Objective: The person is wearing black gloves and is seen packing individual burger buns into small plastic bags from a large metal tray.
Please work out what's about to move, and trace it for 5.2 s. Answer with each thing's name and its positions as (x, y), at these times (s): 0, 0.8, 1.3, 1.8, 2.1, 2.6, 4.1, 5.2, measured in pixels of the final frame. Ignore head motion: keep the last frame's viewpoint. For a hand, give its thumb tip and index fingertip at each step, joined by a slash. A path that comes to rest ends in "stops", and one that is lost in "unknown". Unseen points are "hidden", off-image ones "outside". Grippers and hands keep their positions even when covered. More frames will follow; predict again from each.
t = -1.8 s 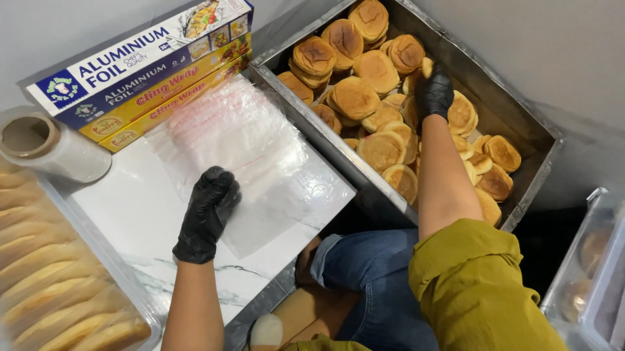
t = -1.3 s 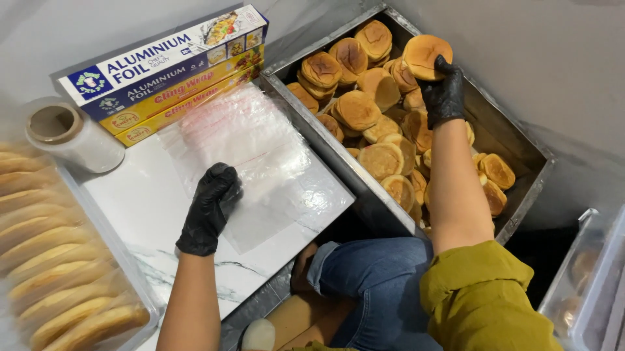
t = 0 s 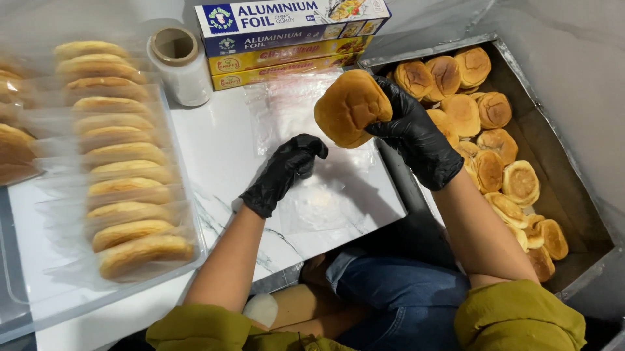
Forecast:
golden burger bun: (352, 107) (366, 95) (366, 106) (347, 132) (346, 141) (349, 152) (328, 175) (345, 149)
small clear plastic bag: (322, 193) (327, 195) (324, 204) (326, 201) (332, 192) (336, 186) (321, 189) (337, 168)
left hand: (315, 151)/(319, 140) (317, 161)/(321, 160) (325, 174)/(322, 172) (324, 174)/(325, 171) (324, 167)/(317, 166) (320, 161)/(311, 162) (309, 144)/(300, 150) (326, 176)/(331, 158)
right hand: (361, 131)/(366, 78) (375, 118)/(370, 74) (378, 106)/(378, 83) (356, 122)/(345, 100) (354, 129)/(346, 113) (353, 138)/(342, 123) (327, 168)/(324, 148) (354, 118)/(354, 116)

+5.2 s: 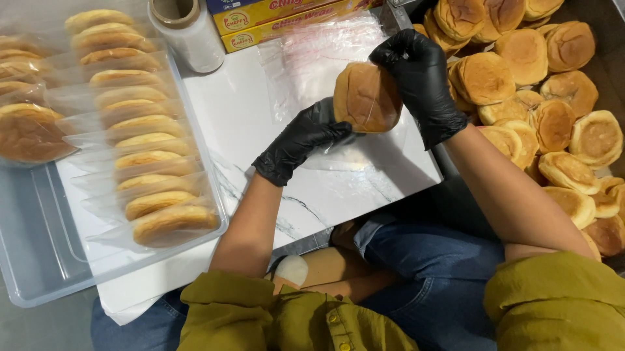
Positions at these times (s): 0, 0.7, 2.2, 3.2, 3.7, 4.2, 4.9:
golden burger bun: (367, 98) (368, 114) (364, 123) (369, 118) (359, 123) (353, 115) (347, 108)
small clear plastic bag: (357, 120) (362, 123) (366, 124) (370, 118) (365, 113) (360, 105) (352, 95)
left hand: (344, 130)/(352, 108) (343, 142)/(349, 112) (345, 140)/(349, 101) (349, 139)/(356, 115) (342, 126)/(349, 103) (334, 120)/(341, 97) (331, 98)/(326, 74)
right hand: (379, 58)/(380, 54) (374, 66)/(376, 60) (380, 87)/(368, 71) (385, 82)/(374, 81) (392, 73)/(374, 65) (413, 77)/(416, 76) (390, 89)/(403, 67)

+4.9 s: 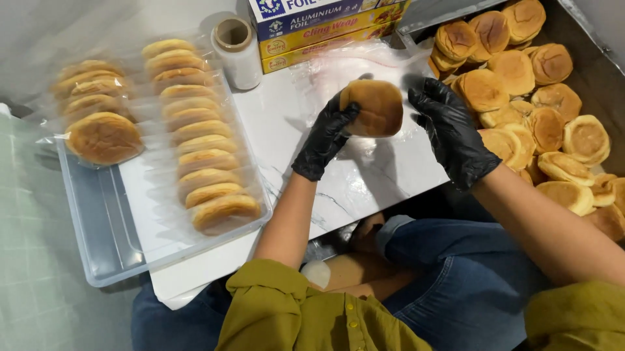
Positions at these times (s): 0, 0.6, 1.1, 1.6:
golden burger bun: (372, 108) (386, 113) (397, 105) (386, 109)
small clear plastic bag: (376, 98) (389, 104) (399, 97) (387, 100)
left hand: (360, 99)/(355, 82) (365, 101)/(368, 93) (358, 106)/(368, 102) (355, 106)/(360, 100)
right hand: (408, 91)/(416, 78) (433, 86)/(432, 90) (447, 77)/(443, 83) (434, 94)/(424, 92)

